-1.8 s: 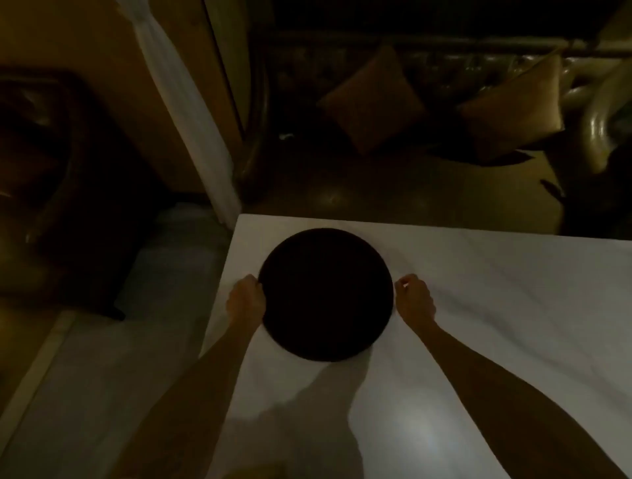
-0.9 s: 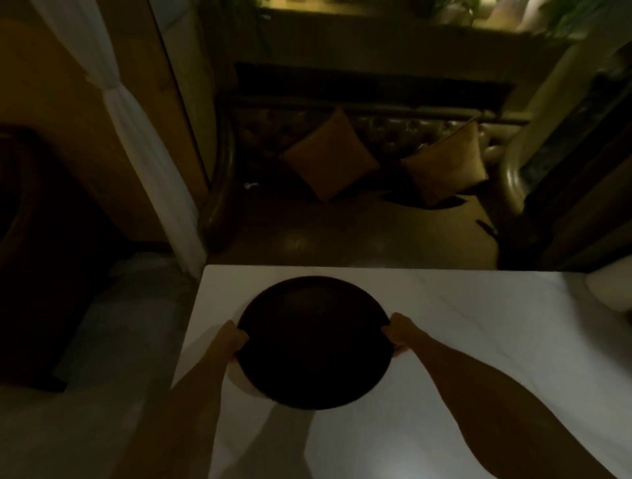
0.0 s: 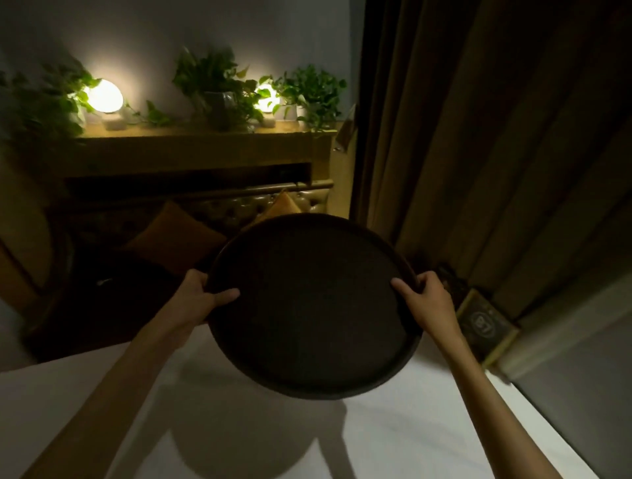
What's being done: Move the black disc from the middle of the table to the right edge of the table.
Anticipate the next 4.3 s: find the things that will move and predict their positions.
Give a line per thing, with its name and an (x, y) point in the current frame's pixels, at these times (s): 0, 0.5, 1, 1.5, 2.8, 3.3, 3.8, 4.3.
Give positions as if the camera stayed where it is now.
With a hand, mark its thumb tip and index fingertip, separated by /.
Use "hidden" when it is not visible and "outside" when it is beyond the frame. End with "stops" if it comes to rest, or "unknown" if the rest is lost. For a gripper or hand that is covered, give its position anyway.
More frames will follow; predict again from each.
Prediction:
round black tray: (315, 306) (390, 348) (411, 391) (408, 385) stops
left hand: (239, 292)/(219, 280) (326, 318)/(309, 309) (374, 356)/(359, 348) (380, 353)/(364, 352) (398, 392)/(383, 362) (399, 389)/(387, 362) (398, 390)/(388, 360) (384, 369)/(377, 360)
right hand: (395, 278)/(409, 283) (476, 341)/(499, 353) (478, 389)/(494, 407) (462, 374)/(473, 387) (438, 408)/(451, 393) (432, 403)/(446, 391) (432, 408)/(446, 392) (441, 394)/(448, 404)

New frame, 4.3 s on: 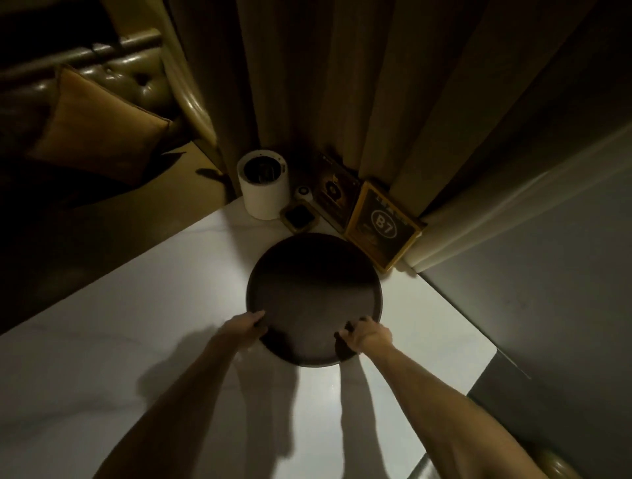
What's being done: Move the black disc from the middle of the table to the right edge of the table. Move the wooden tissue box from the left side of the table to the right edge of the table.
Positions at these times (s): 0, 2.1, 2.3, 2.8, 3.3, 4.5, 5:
wooden tissue box: hidden outside outside outside outside (431, 321) (431, 318)
left hand: (265, 326)/(258, 311) outside outside outside outside (422, 318)/(408, 325) (414, 345)/(413, 322)
right hand: (339, 330)/(351, 330) outside outside outside outside (446, 322)/(438, 316) (435, 353)/(442, 323)

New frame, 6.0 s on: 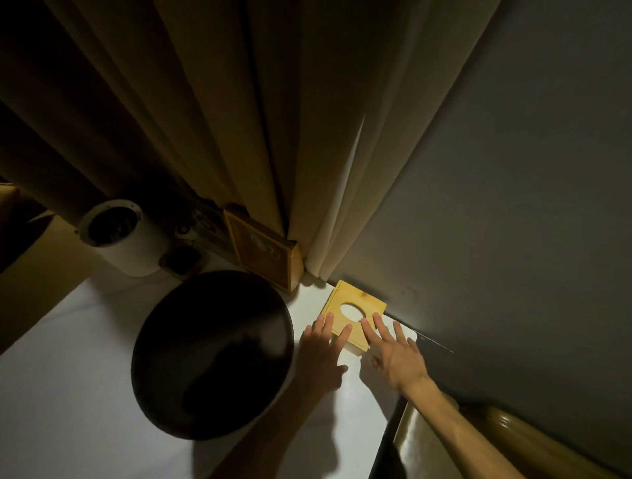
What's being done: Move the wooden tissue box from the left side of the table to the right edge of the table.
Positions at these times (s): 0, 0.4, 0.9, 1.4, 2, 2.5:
left hand: (351, 386)/(345, 342) (353, 374)/(346, 342) (343, 385)/(344, 345) (355, 357)/(347, 328) (354, 356)/(347, 329) (346, 327)/(342, 317)
right hand: (369, 354)/(365, 318) (369, 355)/(368, 315) (373, 369)/(367, 331) (374, 349)/(377, 312) (373, 349)/(376, 311) (377, 322)/(383, 316)

